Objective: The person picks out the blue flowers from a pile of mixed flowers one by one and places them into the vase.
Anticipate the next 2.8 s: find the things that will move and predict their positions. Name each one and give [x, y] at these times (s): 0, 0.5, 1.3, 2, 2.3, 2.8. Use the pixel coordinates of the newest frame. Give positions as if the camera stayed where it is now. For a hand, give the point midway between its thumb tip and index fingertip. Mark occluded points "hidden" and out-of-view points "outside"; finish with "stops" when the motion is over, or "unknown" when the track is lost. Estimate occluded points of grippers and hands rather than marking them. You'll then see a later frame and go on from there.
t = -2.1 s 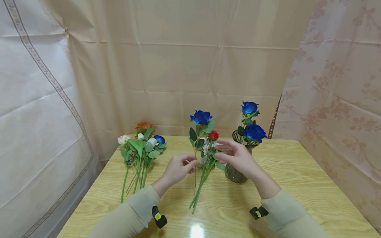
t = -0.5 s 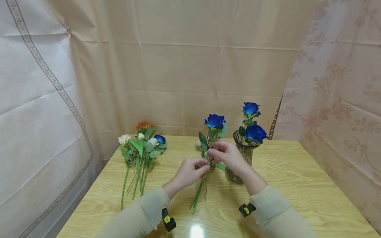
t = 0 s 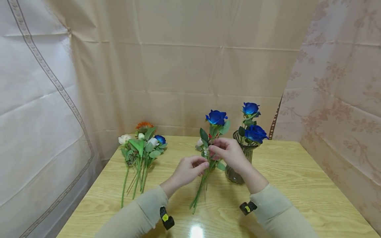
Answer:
blue rose: [214, 132] [221, 123] [245, 96] [262, 80] [263, 77] [258, 81]
left hand: [209, 163] [204, 155] [207, 147] [213, 140] [215, 137] [218, 136]
right hand: [210, 146] [216, 138] [235, 112] [250, 95] stops

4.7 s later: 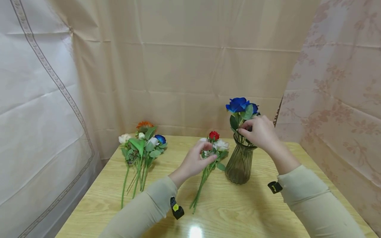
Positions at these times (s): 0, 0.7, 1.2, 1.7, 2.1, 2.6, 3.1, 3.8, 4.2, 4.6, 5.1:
left hand: [216, 151] [215, 151] [214, 143] [216, 144] [216, 148] [217, 153] [216, 157] [215, 161] [213, 163] [210, 163] [200, 155]
right hand: [241, 131] [247, 125] [259, 111] [268, 110] [269, 119] [265, 130] [256, 141] [248, 151] [246, 153] stops

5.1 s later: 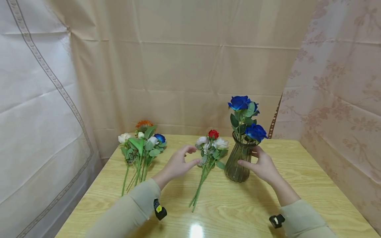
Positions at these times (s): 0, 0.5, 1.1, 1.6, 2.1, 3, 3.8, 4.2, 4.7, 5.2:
white rose: [149, 151] [149, 151] [149, 151] [149, 151] [149, 151] [149, 150] [154, 144] [164, 139] [180, 144] [187, 152]
left hand: [200, 154] [185, 146] [167, 145] [155, 151] [150, 160] [146, 171] [151, 161] [162, 155] [177, 158] [184, 165]

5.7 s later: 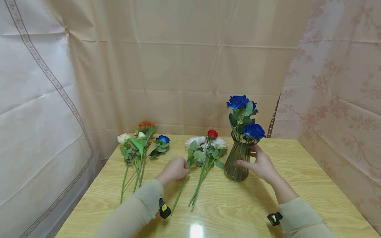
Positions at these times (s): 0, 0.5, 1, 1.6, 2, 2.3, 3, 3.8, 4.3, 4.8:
left hand: [187, 172] [190, 173] [186, 163] [170, 148] [157, 153] [152, 163] [146, 173] [144, 172] [146, 172] [148, 170]

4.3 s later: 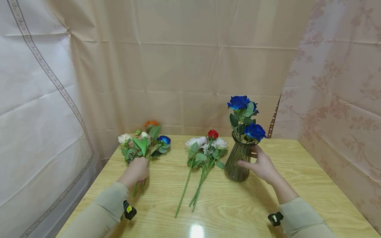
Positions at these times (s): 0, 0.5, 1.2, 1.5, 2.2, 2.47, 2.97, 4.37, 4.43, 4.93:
orange flower: [152, 134] [153, 133] [163, 127] [171, 128] [184, 145] [182, 149] [180, 153] stops
left hand: [146, 172] [149, 170] [156, 165] [163, 165] [170, 180] [170, 185] [169, 189] [153, 159] [152, 160] [144, 172]

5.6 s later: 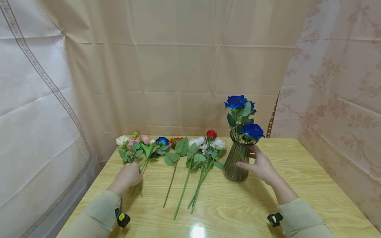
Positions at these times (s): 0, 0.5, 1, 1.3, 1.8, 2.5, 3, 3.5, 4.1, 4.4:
white tulip: [148, 152] [148, 152] [150, 145] [157, 143] [170, 145] [184, 151] [187, 154] [189, 156] stops
left hand: [140, 177] [140, 177] [144, 169] [152, 167] [166, 169] [176, 178] [177, 181] [178, 180] [176, 163] [168, 157]

